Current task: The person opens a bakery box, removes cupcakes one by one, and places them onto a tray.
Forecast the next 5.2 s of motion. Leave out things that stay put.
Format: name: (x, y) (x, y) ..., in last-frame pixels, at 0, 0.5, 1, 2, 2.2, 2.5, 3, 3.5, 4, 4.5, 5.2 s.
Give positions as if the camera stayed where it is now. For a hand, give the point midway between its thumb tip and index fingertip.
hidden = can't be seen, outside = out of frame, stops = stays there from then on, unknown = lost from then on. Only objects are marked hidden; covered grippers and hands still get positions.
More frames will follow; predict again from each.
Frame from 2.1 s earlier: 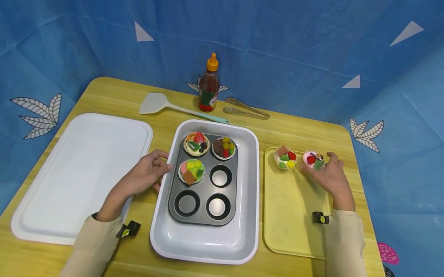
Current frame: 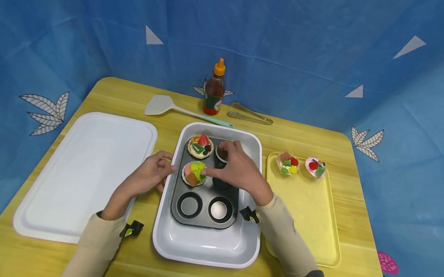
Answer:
cupcake with pink, yellow and brown toppings: (195, 174) (195, 174) (194, 173) (193, 173) (193, 174) (194, 173) (194, 173) (194, 171) (195, 172) (205, 170) (236, 165)
right hand: (214, 158) (199, 168) (196, 169) (196, 168) (197, 168) (198, 168) (198, 168) (197, 166) (199, 170) (208, 171) (236, 167)

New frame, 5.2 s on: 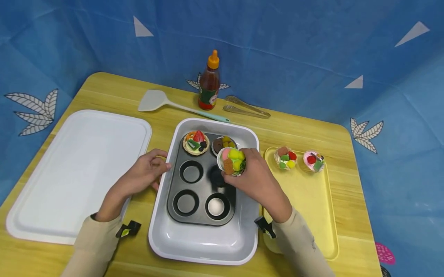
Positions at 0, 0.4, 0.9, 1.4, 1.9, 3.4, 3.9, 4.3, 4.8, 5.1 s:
cupcake with pink, yellow and brown toppings: (232, 162) (268, 160) (291, 172) (291, 181) (288, 185) stops
right hand: (232, 164) (264, 164) (287, 173) (288, 183) (288, 187) (287, 189) (290, 184) (289, 176) (265, 162) (255, 152)

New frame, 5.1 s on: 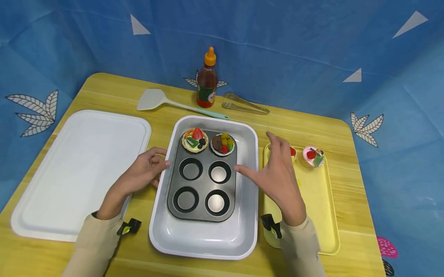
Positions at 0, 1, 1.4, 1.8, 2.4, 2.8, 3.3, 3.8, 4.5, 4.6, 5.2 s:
right hand: (253, 148) (224, 134) (222, 137) (220, 143) (221, 144) (223, 144) (223, 145) (224, 145) (223, 142) stops

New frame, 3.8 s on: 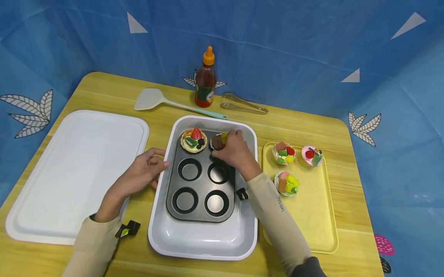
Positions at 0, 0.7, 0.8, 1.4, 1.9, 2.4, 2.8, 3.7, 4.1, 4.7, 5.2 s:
chocolate cupcake: (221, 142) (221, 140) (222, 140) (225, 140) (240, 145) (265, 151) (297, 158) (326, 177) (320, 182) stops
right hand: (223, 145) (222, 142) (223, 142) (226, 141) (241, 144) (266, 150) (295, 155) (324, 177) (319, 182) stops

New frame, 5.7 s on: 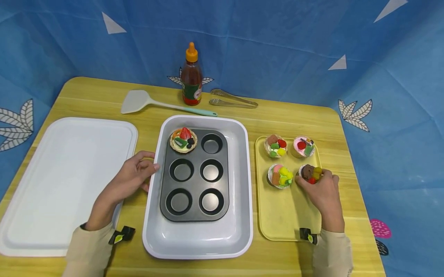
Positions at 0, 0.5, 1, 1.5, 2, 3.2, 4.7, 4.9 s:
right hand: (310, 174) (311, 171) (313, 167) (275, 148) (228, 134) (182, 139) stops

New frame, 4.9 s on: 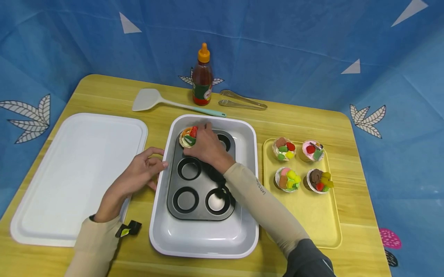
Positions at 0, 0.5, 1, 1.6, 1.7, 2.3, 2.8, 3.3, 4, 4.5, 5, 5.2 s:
cream cupcake with strawberry and berries: (190, 138) (191, 135) (191, 134) (195, 135) (197, 135) (210, 137) (242, 136) (278, 141) (308, 184) (304, 201) (297, 209) (294, 209)
right hand: (194, 139) (193, 137) (194, 136) (197, 137) (199, 136) (212, 139) (242, 138) (276, 143) (305, 183) (300, 200) (294, 207) (292, 207)

